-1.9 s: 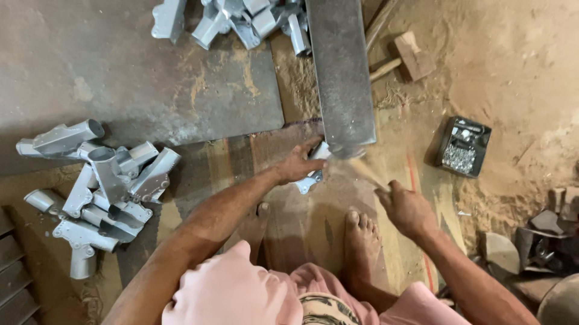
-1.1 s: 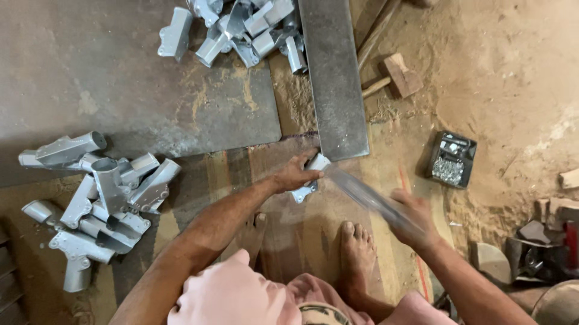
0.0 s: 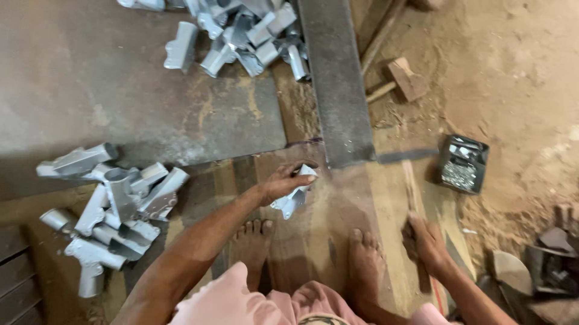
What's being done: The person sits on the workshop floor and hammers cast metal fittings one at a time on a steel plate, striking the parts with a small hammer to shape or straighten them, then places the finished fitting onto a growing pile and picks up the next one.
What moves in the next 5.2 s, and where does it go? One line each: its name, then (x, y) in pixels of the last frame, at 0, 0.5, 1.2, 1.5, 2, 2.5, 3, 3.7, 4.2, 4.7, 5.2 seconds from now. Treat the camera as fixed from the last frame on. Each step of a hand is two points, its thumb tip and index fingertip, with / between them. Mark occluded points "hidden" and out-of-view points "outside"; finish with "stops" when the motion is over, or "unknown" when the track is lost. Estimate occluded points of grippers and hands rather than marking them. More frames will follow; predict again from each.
small wooden-handled hammer: (409, 185) (420, 202) (420, 202) (420, 202) (420, 202) (420, 202) (420, 202) (420, 202) (420, 202) (419, 195) (388, 180)
silver metal tube fitting: (295, 192) (245, 172) (163, 137) (122, 120) stops
silver metal tube fitting: (181, 47) (181, 47) (182, 61) (249, 171) (275, 185) (259, 204) (260, 204) (307, 220) (310, 204) (317, 189) (319, 188)
left hand: (311, 178)/(306, 160) (151, 186)/(127, 158) (177, 70)/(175, 70) (238, 201)/(232, 189) (273, 202)/(267, 173) (255, 201)/(265, 187) (265, 189)/(269, 180) (319, 224)/(323, 190) (322, 205)/(323, 172) (329, 187)/(317, 162) (329, 187)/(324, 162)
right hand: (412, 216)/(410, 237) (416, 215)/(407, 208) (378, 215)/(372, 212) (365, 179)/(366, 179) (427, 189)/(424, 184) (343, 175)/(341, 174) (331, 173)/(335, 167) (323, 216)/(324, 217) (399, 218)/(410, 216) (417, 242)/(425, 243) (385, 228)/(398, 229)

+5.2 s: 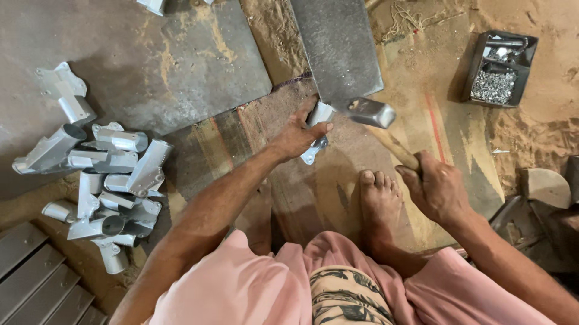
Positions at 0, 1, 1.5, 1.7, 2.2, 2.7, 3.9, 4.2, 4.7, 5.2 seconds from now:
small wooden-handled hammer: (387, 138) (386, 141) (376, 127) (430, 183) (426, 156) (377, 129) (420, 134) stops
silver metal tube fitting: (317, 131) (317, 129) (314, 127) (315, 126) (313, 125) (310, 124) hidden hidden hidden (91, 148)
silver metal tube fitting: (152, 5) (152, 5) (152, 5) (152, 5) (152, 5) (152, 5) outside (110, 67) (161, 94) (248, 161)
silver metal tube fitting: outside outside outside outside outside outside outside (166, 44) (228, 91) (228, 91)
left hand: (329, 128)/(320, 96) (331, 122)/(323, 93) (328, 122)/(319, 94) (327, 122)/(319, 95) (326, 122)/(314, 92) (328, 119)/(315, 90) (170, 24)/(140, 12) (108, 84)/(90, 76) (144, 84)/(135, 55) (252, 137)/(262, 137)
right hand: (398, 166)/(414, 164) (397, 157)/(415, 154) (405, 153)/(411, 175) (420, 169)/(416, 154) (418, 143)/(421, 146) (392, 146)/(405, 142) (493, 78)/(493, 85) (556, 85)/(554, 91) (496, 82)/(492, 84) (334, 113)/(337, 108)

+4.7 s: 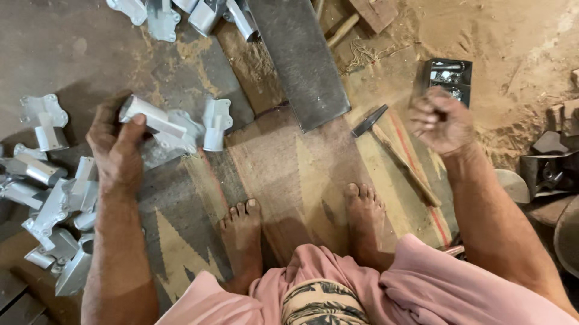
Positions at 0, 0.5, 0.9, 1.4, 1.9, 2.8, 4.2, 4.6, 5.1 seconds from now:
small wooden-handled hammer: (394, 153) (394, 153) (394, 153) (394, 153) (394, 153) (385, 153) (358, 149) (364, 158) (366, 91)
silver metal tube fitting: (161, 126) (238, 182) (246, 183) (281, 190) (284, 181) (296, 154) (294, 151) stops
left hand: (142, 121)/(133, 97) (240, 162)/(250, 162) (249, 167)/(255, 159) (298, 183)/(299, 157) (300, 182)/(296, 146) (308, 153)/(295, 126) (310, 147)/(304, 121) stops
right hand: (440, 100)/(438, 102) (312, 136)/(314, 132) (307, 135)/(311, 130) (307, 182)/(309, 186) (329, 171)/(326, 160) (401, 174)/(409, 185) (377, 167)/(390, 166) (383, 160)/(389, 170) (387, 133)/(395, 135)

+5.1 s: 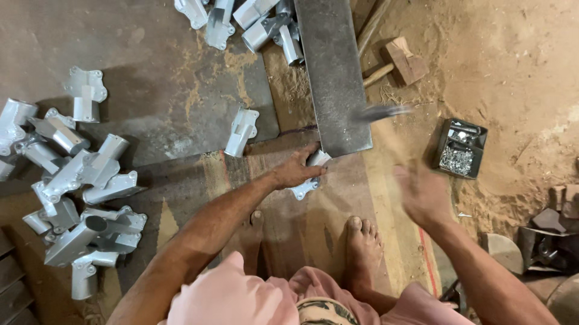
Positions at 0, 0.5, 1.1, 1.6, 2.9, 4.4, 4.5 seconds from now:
small wooden-handled hammer: (389, 135) (448, 166) (346, 229) (353, 235) (353, 235) (349, 226) (355, 225)
silver metal tube fitting: (310, 173) (311, 173) hidden hidden (71, 205) stops
silver metal tube fitting: (242, 131) (242, 131) (242, 131) (244, 127) (257, 171) (311, 180) (313, 179)
left hand: (324, 173)/(321, 145) (321, 173)/(321, 151) (116, 158)/(87, 125) (246, 150)/(224, 121) (255, 161)/(264, 142) (323, 179)/(314, 150) (325, 177)/(313, 150)
right hand: (401, 179)/(408, 181) (394, 185)/(412, 177) (377, 231)/(374, 224) (369, 203)/(363, 203) (323, 164)/(329, 158) (363, 241)/(376, 238) (369, 236)/(382, 235)

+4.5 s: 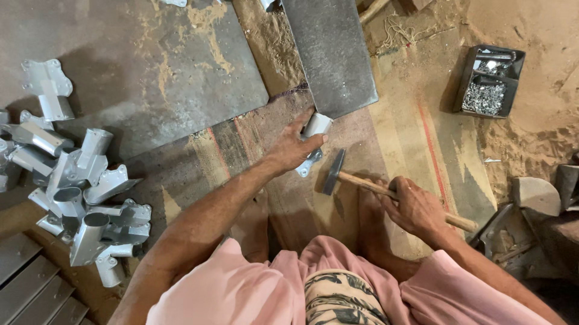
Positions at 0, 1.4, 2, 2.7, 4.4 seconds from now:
small wooden-handled hammer: (366, 184) (360, 135) (370, 107) (521, 155) (360, 184)
silver metal tube fitting: hidden hidden hidden outside (123, 36)
left hand: (325, 139)/(309, 109) (324, 134)/(314, 105) (322, 134)/(312, 105) (320, 133)/(312, 102) (139, 56)/(125, 44)
right hand: (381, 195)/(396, 191) (380, 164)/(397, 159) (393, 134)/(404, 127) (447, 141)/(436, 158) (410, 177)/(407, 176)

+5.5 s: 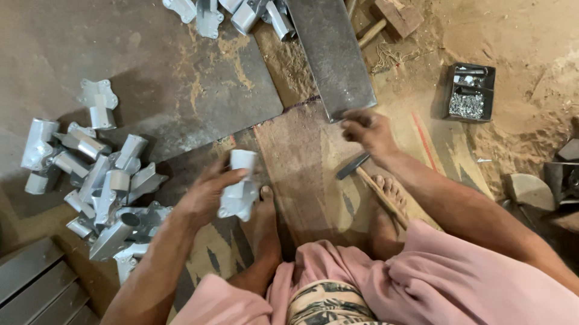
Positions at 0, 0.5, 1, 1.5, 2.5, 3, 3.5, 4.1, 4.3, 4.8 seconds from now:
small wooden-handled hammer: (373, 187) (373, 187) (373, 187) (372, 182) (371, 142) (383, 140) (363, 138) (375, 148) (395, 115) (520, 73)
silver metal tube fitting: (239, 186) (327, 220) (331, 185) (321, 150) (322, 144) stops
left hand: (239, 173)/(241, 159) (345, 217)/(335, 168) (339, 183)/(341, 144) (332, 147)/(321, 118) (333, 140)/(320, 120) (333, 138)/(321, 116) stops
right hand: (346, 123)/(345, 115) (346, 201)/(342, 204) (361, 174)/(353, 166) (391, 205)/(399, 196) (390, 164)/(403, 163) (391, 157)/(401, 152) (385, 160)/(401, 159) (390, 153)/(395, 159) (409, 144)/(413, 138) (448, 116)/(446, 134)

